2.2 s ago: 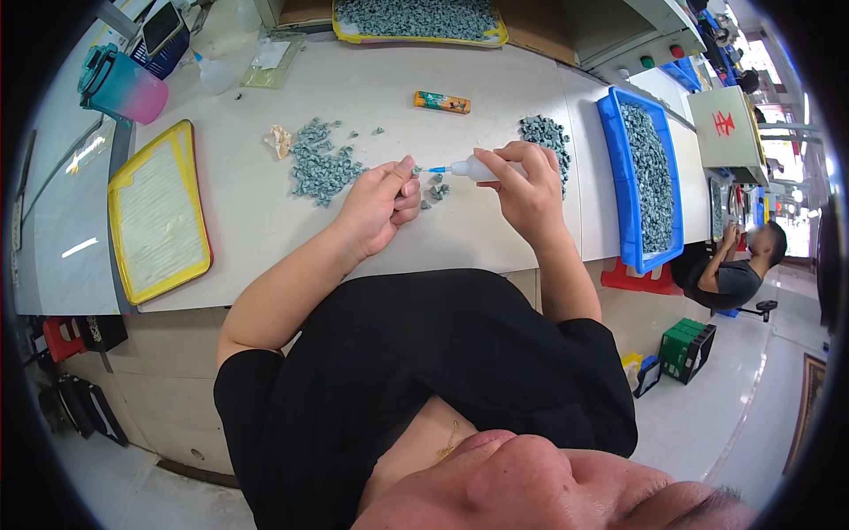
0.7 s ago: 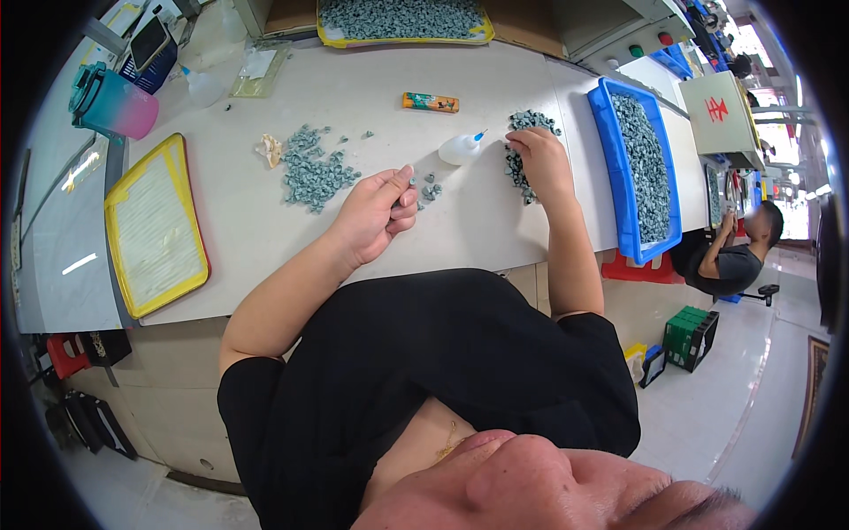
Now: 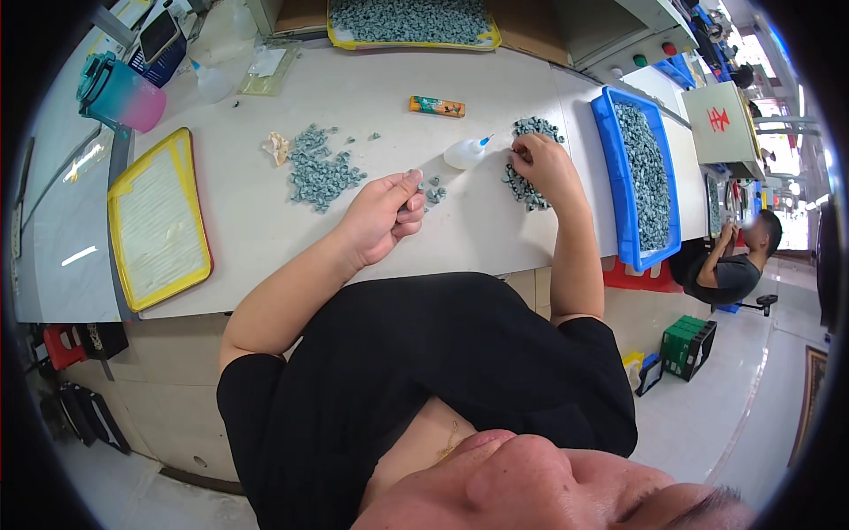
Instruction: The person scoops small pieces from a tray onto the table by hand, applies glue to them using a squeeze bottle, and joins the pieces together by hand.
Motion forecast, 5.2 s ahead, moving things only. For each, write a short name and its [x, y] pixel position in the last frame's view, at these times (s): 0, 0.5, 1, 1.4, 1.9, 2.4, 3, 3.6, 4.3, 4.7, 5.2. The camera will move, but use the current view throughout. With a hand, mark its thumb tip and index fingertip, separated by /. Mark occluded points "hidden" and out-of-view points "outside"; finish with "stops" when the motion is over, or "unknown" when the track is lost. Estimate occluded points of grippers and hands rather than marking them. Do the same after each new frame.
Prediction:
white squeeze glue bottle with blue nozzle: [466, 154] [466, 154] [466, 154] [466, 154] [466, 154] [466, 154] [472, 163] [477, 169] stops
small gray-green piece: hidden [454, 190] [418, 178] [416, 177] [421, 178] hidden hidden hidden hidden hidden hidden
left hand: [416, 171]/[415, 193] [414, 170]/[412, 191] [409, 167]/[413, 186] [408, 167]/[410, 189] [410, 169]/[408, 188] [410, 167]/[417, 183] [422, 174]/[432, 176] [411, 165]/[418, 173] [411, 167]/[420, 177] [405, 162]/[413, 178] [408, 167]/[418, 168]
right hand: [517, 155]/[519, 149] [459, 196]/[460, 179] [431, 193]/[427, 178] [426, 199]/[424, 181] [422, 188]/[425, 186] [485, 177]/[491, 167] [457, 176]/[470, 149] [460, 184]/[468, 152] stops

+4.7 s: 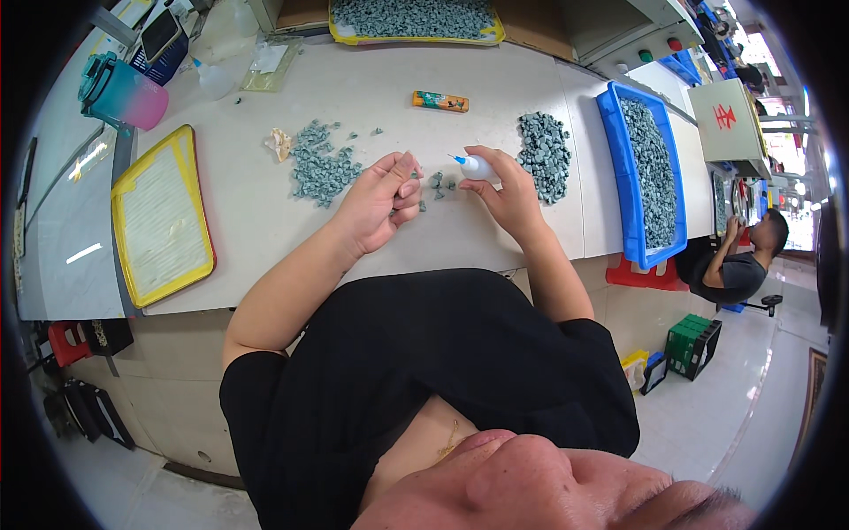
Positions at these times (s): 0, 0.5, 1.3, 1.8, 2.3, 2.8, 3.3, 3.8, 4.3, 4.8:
white squeeze glue bottle with blue nozzle: [479, 168] [478, 166] [481, 167] [478, 165] [485, 147] [475, 146] stops
small gray-green piece: hidden hidden hidden hidden hidden hidden [488, 170] [435, 177] [432, 179] [427, 182]
right hand: [464, 184]/[470, 149] [462, 184]/[470, 150] [481, 176]/[486, 150] [493, 170]/[486, 148] [472, 160]/[483, 136] [522, 175]/[510, 168] [493, 177]/[488, 164] [445, 184]/[444, 173] [442, 197]/[442, 184] [431, 192]/[436, 190]

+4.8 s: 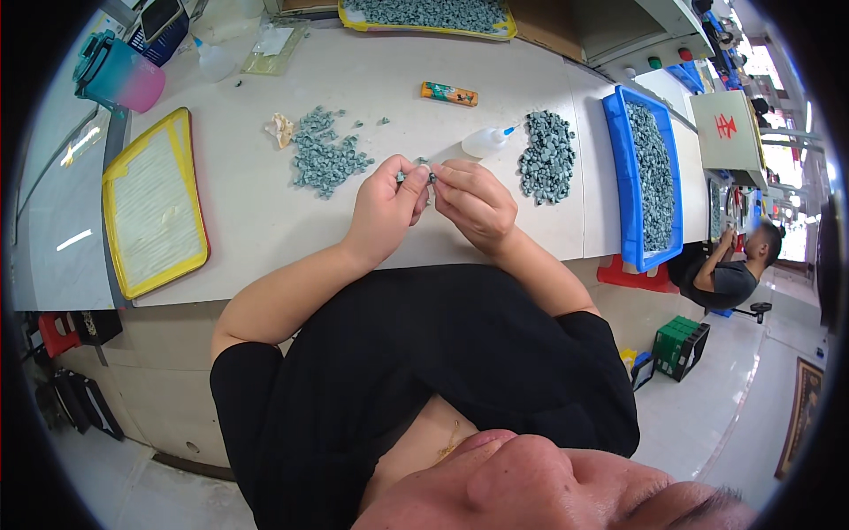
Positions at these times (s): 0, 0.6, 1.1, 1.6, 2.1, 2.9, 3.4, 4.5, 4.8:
white squeeze glue bottle with blue nozzle: [484, 142] [484, 142] [484, 142] [484, 142] [484, 141] [472, 164] [490, 161] [487, 157] [506, 143]
left hand: [424, 168]/[419, 185] [430, 173]/[422, 187] [420, 158]/[423, 182] [428, 162]/[427, 184] [428, 171]/[436, 184] [425, 158]/[443, 154] [418, 151]/[425, 166] [417, 156]/[426, 168] [419, 158]/[428, 168]
right hand: [437, 187]/[443, 185] [436, 186]/[441, 182] [440, 178]/[440, 167] [469, 172]/[469, 164] [485, 155]/[499, 123] [460, 181]/[475, 140] [481, 171]/[486, 143] [507, 161]/[493, 139] [500, 153]/[505, 130]

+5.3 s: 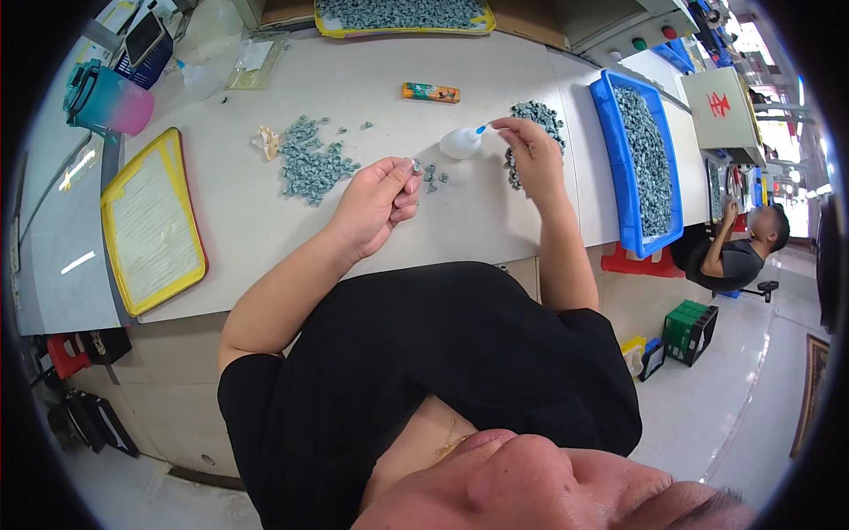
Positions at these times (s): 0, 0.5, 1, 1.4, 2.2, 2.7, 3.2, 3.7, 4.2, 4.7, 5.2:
white squeeze glue bottle with blue nozzle: [462, 143] [462, 143] [462, 143] [462, 143] [462, 143] [462, 143] [462, 143] [463, 141] [474, 157] [482, 158] [475, 156]
small gray-green piece: hidden hidden [480, 162] [443, 163] [428, 170] [427, 171] [425, 170] hidden hidden hidden hidden
left hand: [411, 164]/[419, 174] [414, 166]/[419, 178] [416, 167]/[421, 180] [416, 167]/[422, 180] [415, 165]/[424, 181] [417, 165]/[414, 182] [413, 164]/[411, 178] [413, 163]/[424, 169] [416, 162]/[429, 163] [409, 157]/[418, 157] [404, 158]/[410, 167]
right hand: [499, 139]/[496, 126] [523, 159]/[514, 142] [482, 165]/[481, 155] [444, 175]/[444, 159] [436, 179]/[439, 169] [435, 183]/[436, 175] [439, 179]/[440, 169] [460, 156]/[483, 117] [456, 172]/[467, 134] [464, 174]/[480, 142] [478, 164]/[479, 138]

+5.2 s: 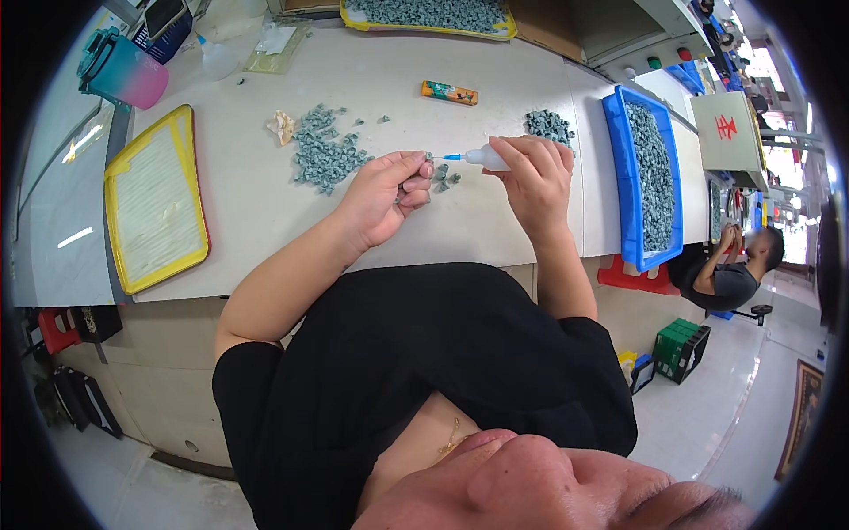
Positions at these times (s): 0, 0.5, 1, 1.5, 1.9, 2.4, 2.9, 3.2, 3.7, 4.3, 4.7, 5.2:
white squeeze glue bottle with blue nozzle: [490, 158] [490, 156] [485, 135] [473, 138] [473, 138] [473, 138] [473, 138] [473, 138] [473, 138] [473, 138] [473, 138] [482, 147]
small gray-green piece: [428, 156] [431, 159] [428, 157] [431, 163] [433, 161] [438, 166] [439, 166] [439, 166] [439, 168] [442, 167] hidden hidden
left hand: [418, 154]/[424, 164] [420, 157]/[422, 170] [420, 157]/[424, 163] [423, 160]/[427, 166] [426, 162]/[427, 170] [428, 162]/[430, 175] [428, 163]/[433, 177] [428, 162]/[431, 178] [430, 165]/[429, 181] [434, 169]/[431, 174] [419, 157]/[419, 164] [424, 158]/[438, 165]
right hand: [491, 166]/[494, 141] [501, 163]/[496, 140] [474, 149]/[483, 123] [538, 154]/[528, 141] [519, 155]/[519, 145] [459, 166]/[456, 149] [452, 172]/[451, 152] [449, 180]/[448, 160] [443, 180]/[448, 168] [446, 174]/[448, 167] [502, 145]/[517, 125] [465, 161]/[476, 129]

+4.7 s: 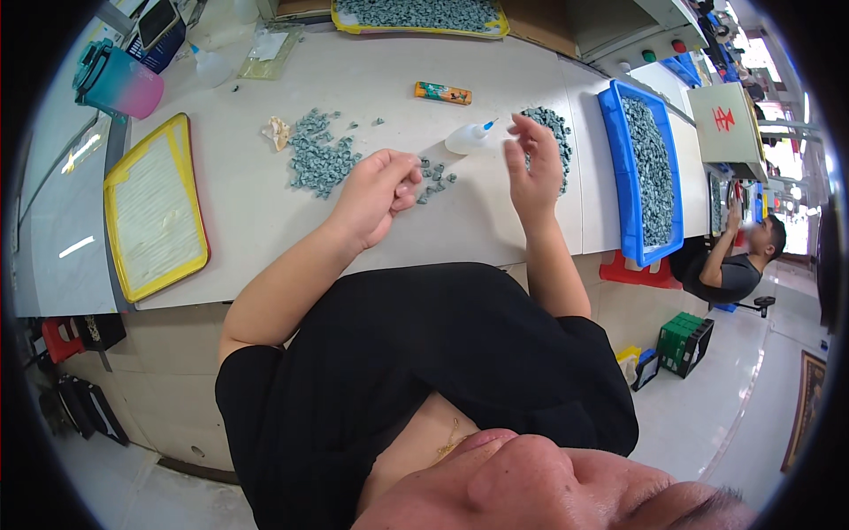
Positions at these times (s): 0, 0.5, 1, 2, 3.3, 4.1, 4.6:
white squeeze glue bottle with blue nozzle: [467, 138] [477, 146] [492, 152] [482, 155] [463, 143] stops
left hand: [414, 158]/[414, 165] [419, 159]/[433, 166] [412, 153]/[417, 163] [414, 155]/[412, 174] [419, 161]/[421, 178] stops
right hand: [497, 144]/[512, 123] [461, 161]/[471, 129] [486, 162]/[490, 134] [505, 158]/[486, 138] [491, 182]/[492, 173] [438, 180]/[434, 159] [435, 187]/[435, 161]

